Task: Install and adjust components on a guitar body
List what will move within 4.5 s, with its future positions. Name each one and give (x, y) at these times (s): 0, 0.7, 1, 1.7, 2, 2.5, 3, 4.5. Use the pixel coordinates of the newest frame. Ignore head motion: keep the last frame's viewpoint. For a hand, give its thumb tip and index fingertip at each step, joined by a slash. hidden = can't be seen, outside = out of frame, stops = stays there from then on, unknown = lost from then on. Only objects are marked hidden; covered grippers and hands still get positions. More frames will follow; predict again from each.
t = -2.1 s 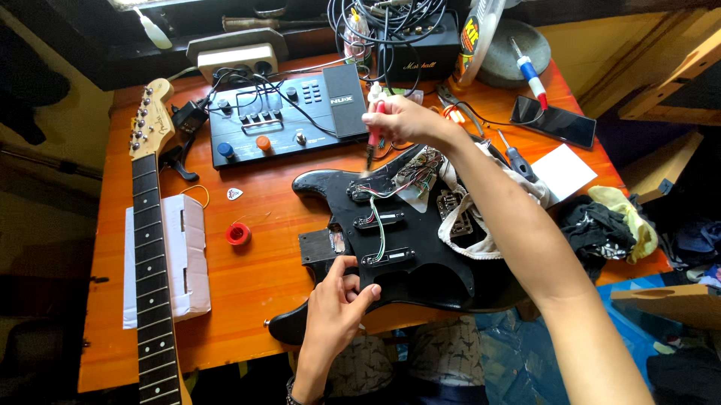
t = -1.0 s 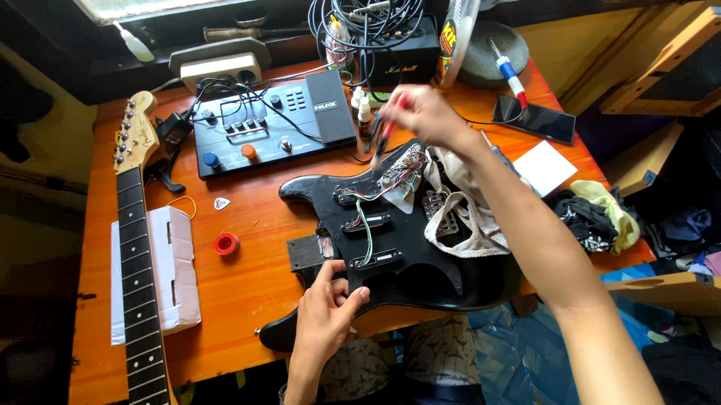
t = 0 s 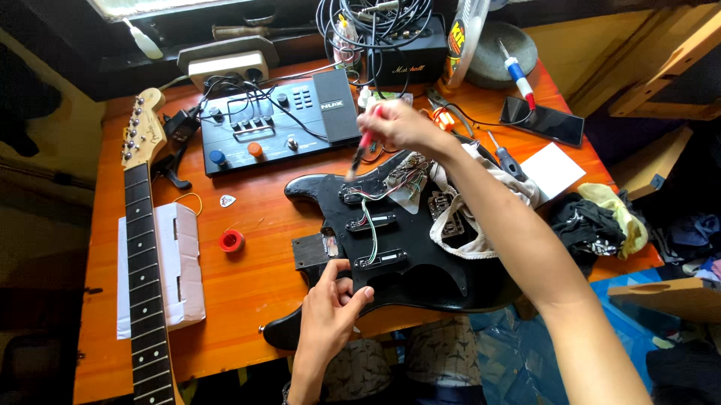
small brush with pink-red handle: (365, 141) (384, 135) (388, 132) (392, 135) (396, 131) (425, 104) (437, 111) (457, 118)
right hand: (360, 122)/(363, 134) (372, 117)/(379, 124) (377, 116)/(382, 125) (379, 121)/(390, 131) (385, 117)/(391, 125) (413, 88)/(422, 97) (424, 95)/(435, 102) (446, 103)/(455, 112)

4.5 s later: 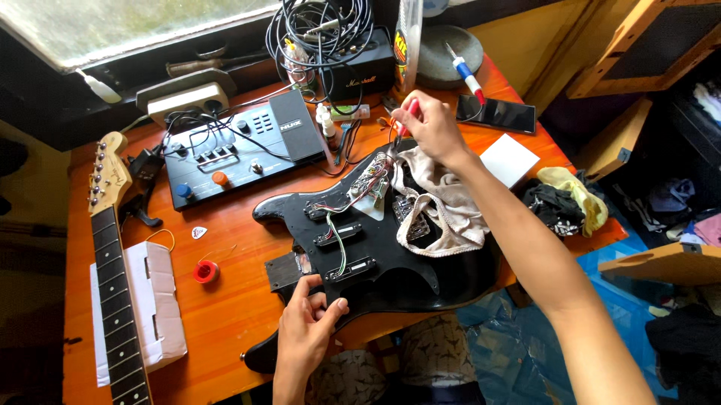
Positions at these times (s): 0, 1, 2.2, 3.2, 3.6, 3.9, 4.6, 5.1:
small brush with pink-red handle: (406, 124) (408, 124) (439, 173) (535, 211) (532, 215) (533, 223) (526, 232) (526, 239)
off-white cloth rag: (443, 205) (443, 205) (443, 216) (514, 218) (512, 217) (515, 219) (528, 221) (529, 224)
black pickguard with pickups and wiring: (356, 234) (356, 235) (358, 234) (358, 233) (347, 228) (338, 219) (325, 210) (319, 216)
left hand: (344, 301)/(328, 289) (345, 301)/(330, 288) (345, 300)/(329, 287) (339, 298)/(324, 283) (317, 288)/(308, 273) (296, 273)/(295, 258) (267, 249)/(276, 232) (262, 254)/(268, 237)
right hand: (392, 111)/(403, 118) (397, 108)/(405, 119) (433, 178)/(444, 178) (510, 221)/(527, 209) (509, 226)/(521, 210) (512, 232)/(520, 217) (502, 244)/(516, 217) (512, 249)/(517, 221)

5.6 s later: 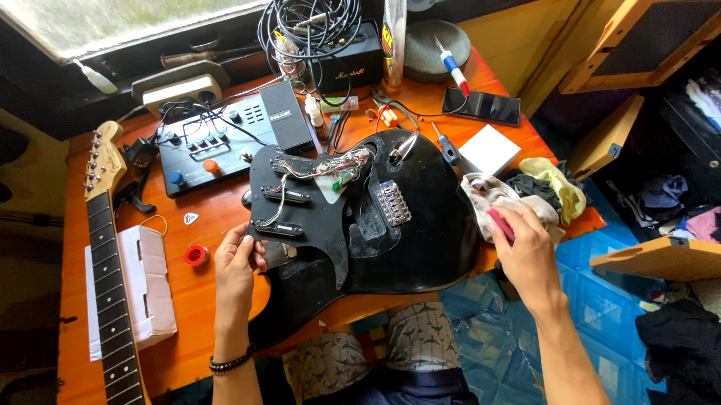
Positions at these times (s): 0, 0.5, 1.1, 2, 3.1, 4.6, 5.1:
small brush with pink-red handle: (501, 224) (486, 207) (490, 208) hidden (490, 212) stops
off-white cloth rag: (504, 204) (509, 202) (485, 197) (500, 215) stops
left hand: (249, 238)/(255, 223) (255, 244)/(259, 229) (269, 258)/(267, 246) (262, 261)/(256, 243) (261, 261)/(259, 246) (351, 211)/(363, 215) (371, 200)/(366, 207)
right hand: (488, 225)/(490, 207) (476, 209)/(475, 198) (478, 205)/(483, 180) (369, 108)/(363, 113) (366, 208)/(357, 204) (377, 209)/(370, 205) (386, 212)/(379, 204)

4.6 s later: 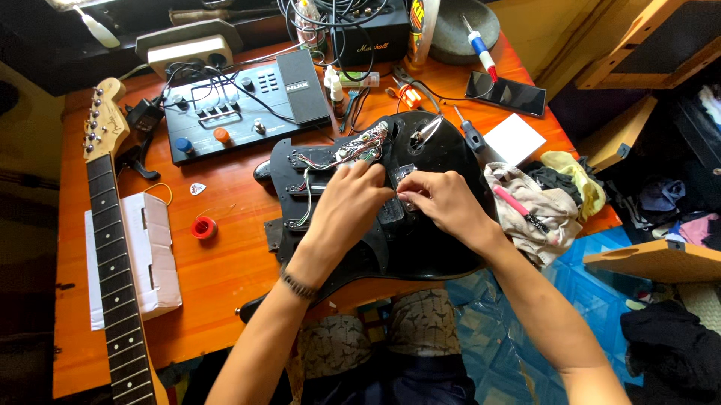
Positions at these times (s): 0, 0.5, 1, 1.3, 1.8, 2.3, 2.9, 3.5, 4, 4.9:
left hand: (374, 196)/(387, 201) (390, 185)/(385, 192) (387, 184)/(383, 189) (390, 187)/(382, 191) (387, 186)/(380, 191) (387, 185)/(380, 189) (389, 187)/(382, 189) (386, 190)/(381, 190) (385, 185)/(385, 186) (387, 189)/(379, 192)

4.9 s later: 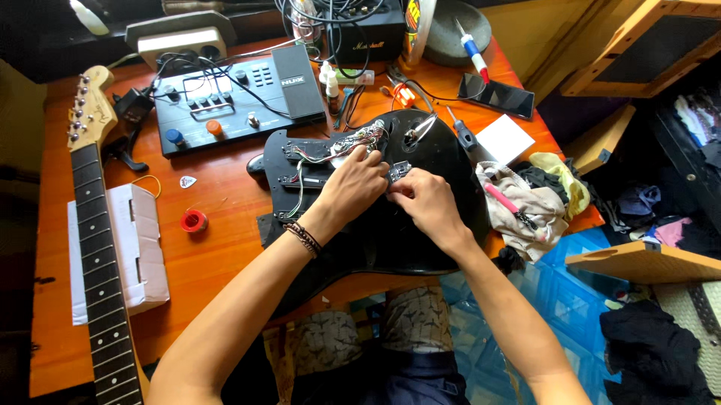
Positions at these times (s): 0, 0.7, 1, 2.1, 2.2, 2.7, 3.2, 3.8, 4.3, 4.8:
right hand: (392, 196)/(388, 190) (390, 196)/(388, 191) (390, 197)/(389, 198) (395, 198)/(392, 200) (394, 201)/(391, 200) (389, 200)/(393, 200) (404, 209)/(398, 206) (399, 199)/(400, 199) (397, 213)/(401, 211) (392, 217)/(392, 209)

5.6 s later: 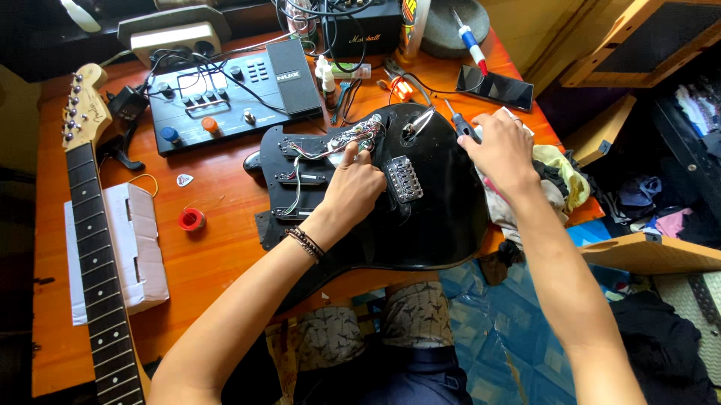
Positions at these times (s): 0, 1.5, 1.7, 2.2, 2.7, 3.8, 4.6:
screwdriver with dark grey and blue handle: (463, 126) (444, 169) (432, 168) (422, 162) (420, 161) (400, 156) (394, 154)
right hand: (463, 139)/(473, 124) (440, 166)/(440, 158) (425, 165)/(426, 161) (414, 162)/(416, 155) (411, 161)/(414, 156) (393, 155)/(399, 151) (382, 158)/(397, 144)

